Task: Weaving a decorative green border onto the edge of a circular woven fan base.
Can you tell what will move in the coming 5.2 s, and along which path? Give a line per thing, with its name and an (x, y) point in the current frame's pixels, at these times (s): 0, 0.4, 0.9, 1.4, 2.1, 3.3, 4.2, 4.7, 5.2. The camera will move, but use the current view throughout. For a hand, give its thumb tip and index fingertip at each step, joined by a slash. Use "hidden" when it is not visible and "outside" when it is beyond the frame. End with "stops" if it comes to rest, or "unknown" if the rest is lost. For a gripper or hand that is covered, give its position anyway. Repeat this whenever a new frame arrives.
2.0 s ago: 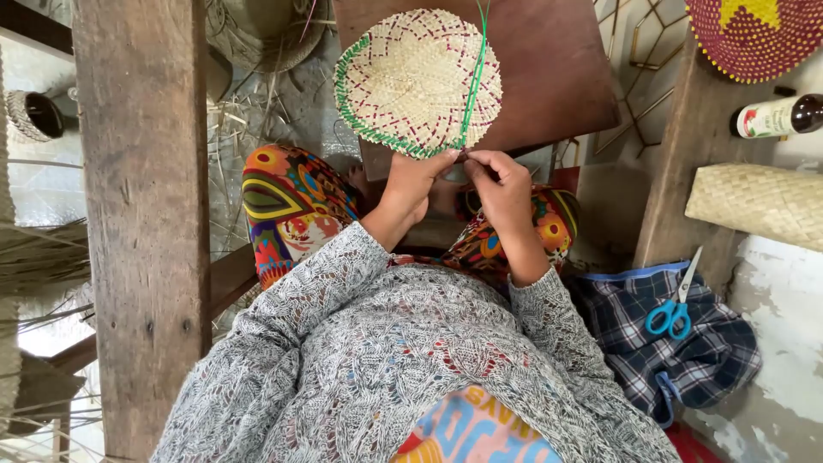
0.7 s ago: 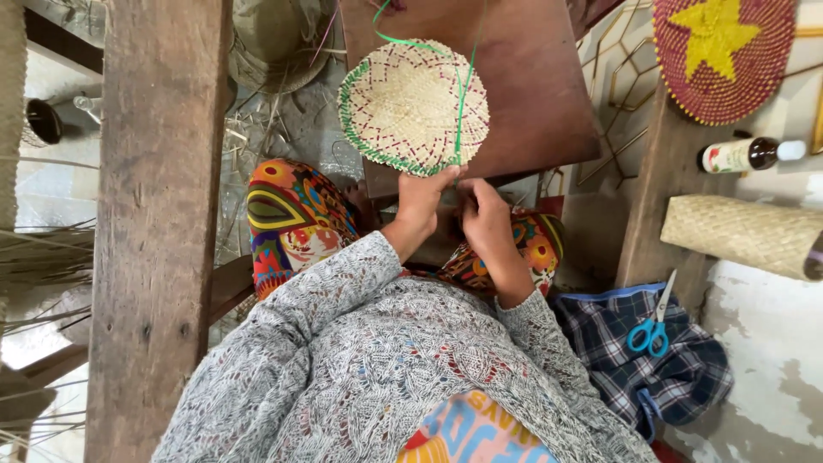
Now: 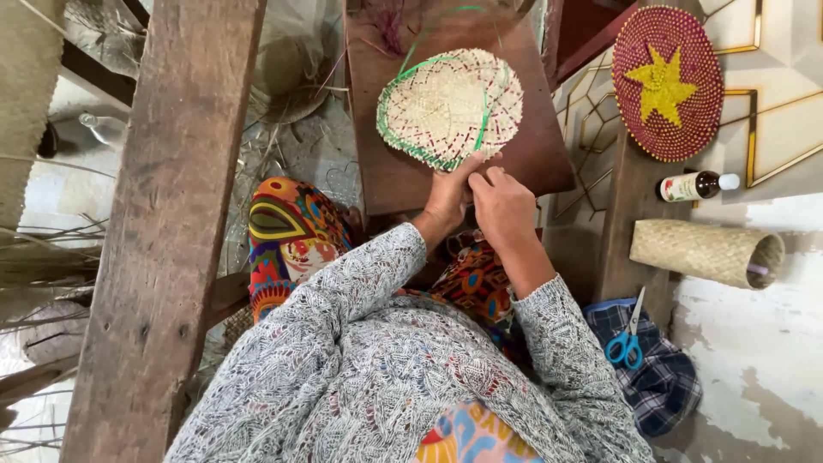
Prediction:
round woven fan base: (450, 108) (439, 118) (427, 105) (427, 119) (430, 118) (438, 120) (441, 120) (441, 123) (436, 128)
green weaving strip: (482, 131) (467, 152) (463, 200) (458, 250) (448, 259) (449, 247) stops
left hand: (489, 154)/(478, 151) (469, 169)/(450, 163) (460, 155)/(451, 152) (461, 164)/(470, 170) (466, 178)/(452, 168) (457, 167)/(461, 164) (470, 165)/(465, 167) (468, 177)/(464, 174) (458, 189)/(453, 183)
right hand: (476, 185)/(476, 186) (454, 231)/(455, 235) unknown

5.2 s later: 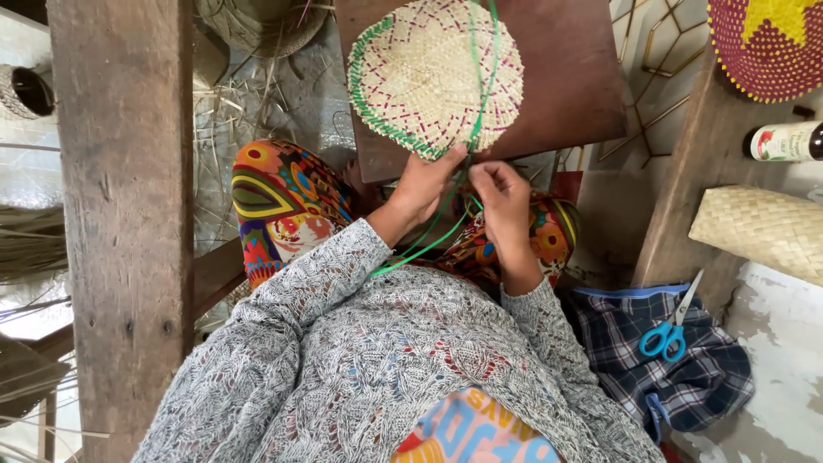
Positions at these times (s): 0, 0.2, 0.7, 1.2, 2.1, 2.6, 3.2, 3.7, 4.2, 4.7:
round woven fan base: (436, 77) (432, 76) (439, 53) (426, 39) (441, 41) (445, 56) (446, 74) (427, 68) (425, 68) (437, 74)
green weaving strip: (450, 231) (448, 219) (458, 177) (436, 154) (434, 155) (433, 168) (426, 185) (416, 177) stops
thin metal weaving needle: hidden hidden hidden (468, 64) (481, 75) hidden hidden hidden (464, 121) (471, 123)
left hand: (464, 157)/(459, 149) (464, 155)/(456, 145) (483, 119)/(470, 118) (464, 102)/(455, 102) (476, 105)/(461, 104) (476, 129)/(460, 120) (467, 155)/(461, 154) (453, 141)/(443, 151) (459, 131)/(448, 136) (464, 140)/(451, 141)
right hand: (473, 165)/(471, 169) (470, 167)/(468, 171) (463, 172)/(465, 173) (446, 184)/(443, 180) (432, 234)/(430, 228) (456, 168)/(453, 168) (475, 142)/(480, 145) (463, 134)/(464, 140) (475, 138)/(466, 130) (446, 180)/(447, 188)

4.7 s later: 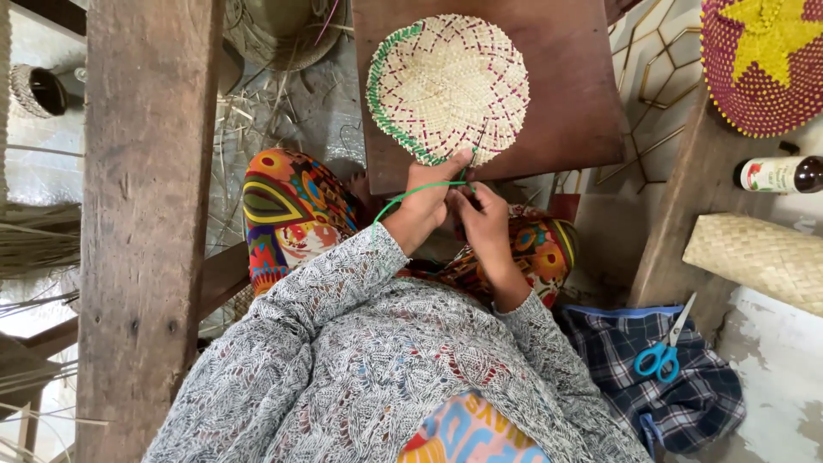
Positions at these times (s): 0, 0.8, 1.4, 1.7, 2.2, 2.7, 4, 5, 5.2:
round woven fan base: (447, 91) (464, 102) (479, 113) (474, 110) (448, 106) (461, 94) (452, 114) stops
green weaving strip: (424, 188) (412, 180) (418, 198) (408, 187) (392, 233) (382, 157) (382, 157) (501, 199) (499, 189)
left hand: (471, 155)/(458, 156) (465, 160)/(454, 171) (470, 179)/(459, 175) (471, 172)/(462, 173) (410, 152)/(417, 168) (409, 98)/(403, 96) (360, 164)/(359, 153) (431, 180)/(437, 188) (434, 182)/(443, 191)
right hand: (453, 192)/(453, 199) (444, 220)/(444, 216) (459, 233)/(456, 233) (483, 165)/(483, 156) (417, 124)/(409, 88) (433, 86)/(449, 34) (448, 163)/(449, 166) (449, 182)/(451, 170) (442, 191)/(440, 170)

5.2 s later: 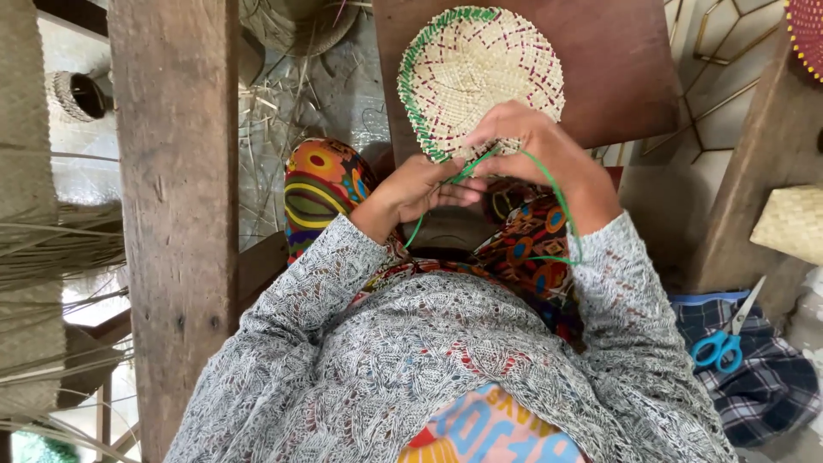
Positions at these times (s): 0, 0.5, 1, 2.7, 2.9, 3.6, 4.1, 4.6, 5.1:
round woven fan base: (481, 87) (480, 74) (480, 72) (474, 80) (467, 78) (469, 82) (469, 83) stops
green weaving strip: (538, 165) (472, 238) (410, 204) hidden hidden (491, 99) (493, 95) (496, 94) (506, 93)
left hand: (464, 160)/(474, 169) (478, 158)/(481, 156) (470, 156)/(470, 166) (458, 160)/(463, 177) (459, 160)/(465, 167) (459, 160)/(466, 157) (459, 162)/(465, 150) stops
right hand: (474, 170)/(470, 146) (460, 217)/(467, 211) (484, 141)/(486, 137) unknown

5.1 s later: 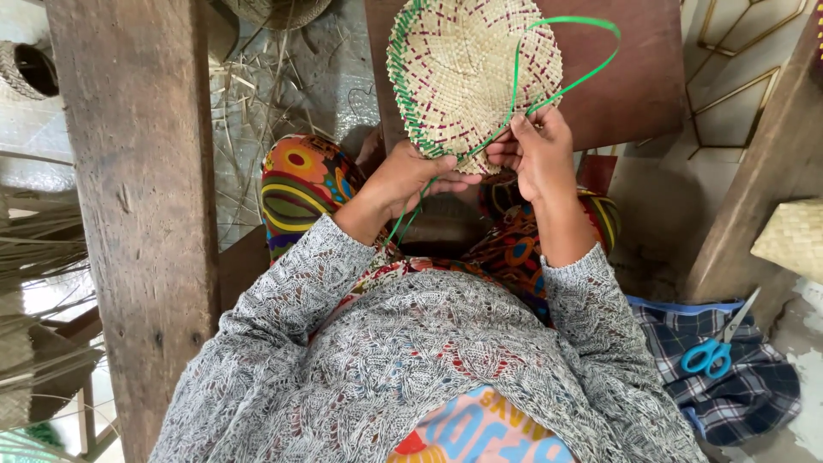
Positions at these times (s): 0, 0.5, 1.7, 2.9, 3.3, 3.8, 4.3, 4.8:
round woven fan base: (475, 81) (481, 81) (472, 54) (488, 55) (489, 56) (493, 63) (497, 60) (502, 63)
green weaving strip: (516, 90) (508, 90) (508, 101) (537, 153) (546, 155) (523, 117) (530, 105) (531, 123)
left hand: (458, 163)/(466, 146) (456, 152)/(465, 143) (483, 135)/(493, 129) (483, 149)/(494, 147) (485, 149)/(498, 140) (484, 155)/(495, 147) (482, 147)/(496, 146) (491, 134)/(508, 144)
right hand: (520, 115)/(525, 120) (517, 117)/(524, 120) (530, 151)/(542, 149) (557, 132)/(568, 121) (503, 111)/(508, 104) (552, 94)/(546, 87) (593, 43)/(602, 43) (503, 211)/(512, 207)

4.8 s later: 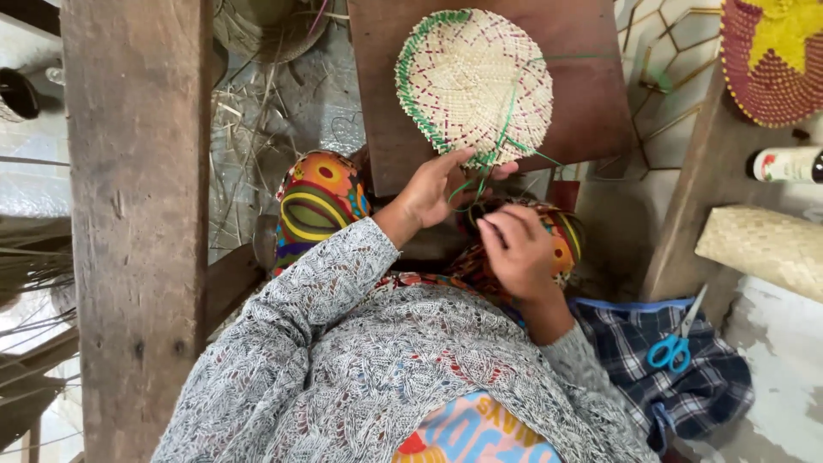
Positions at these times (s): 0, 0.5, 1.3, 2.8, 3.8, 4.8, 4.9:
green weaving strip: (502, 139) (505, 145) (496, 161) (492, 151) (501, 127) stops
left hand: (468, 149)/(483, 158) (475, 155)/(477, 164) (481, 149)/(466, 178) (484, 160)/(488, 166) (473, 152)/(481, 159) (476, 174)/(479, 173) (477, 173)/(478, 171)
right hand: (481, 217)/(489, 213) (496, 182)/(506, 177) (492, 197)/(488, 182) (515, 146)/(521, 153) (523, 108)/(531, 117) (477, 179)/(481, 177) (477, 178)/(480, 175)

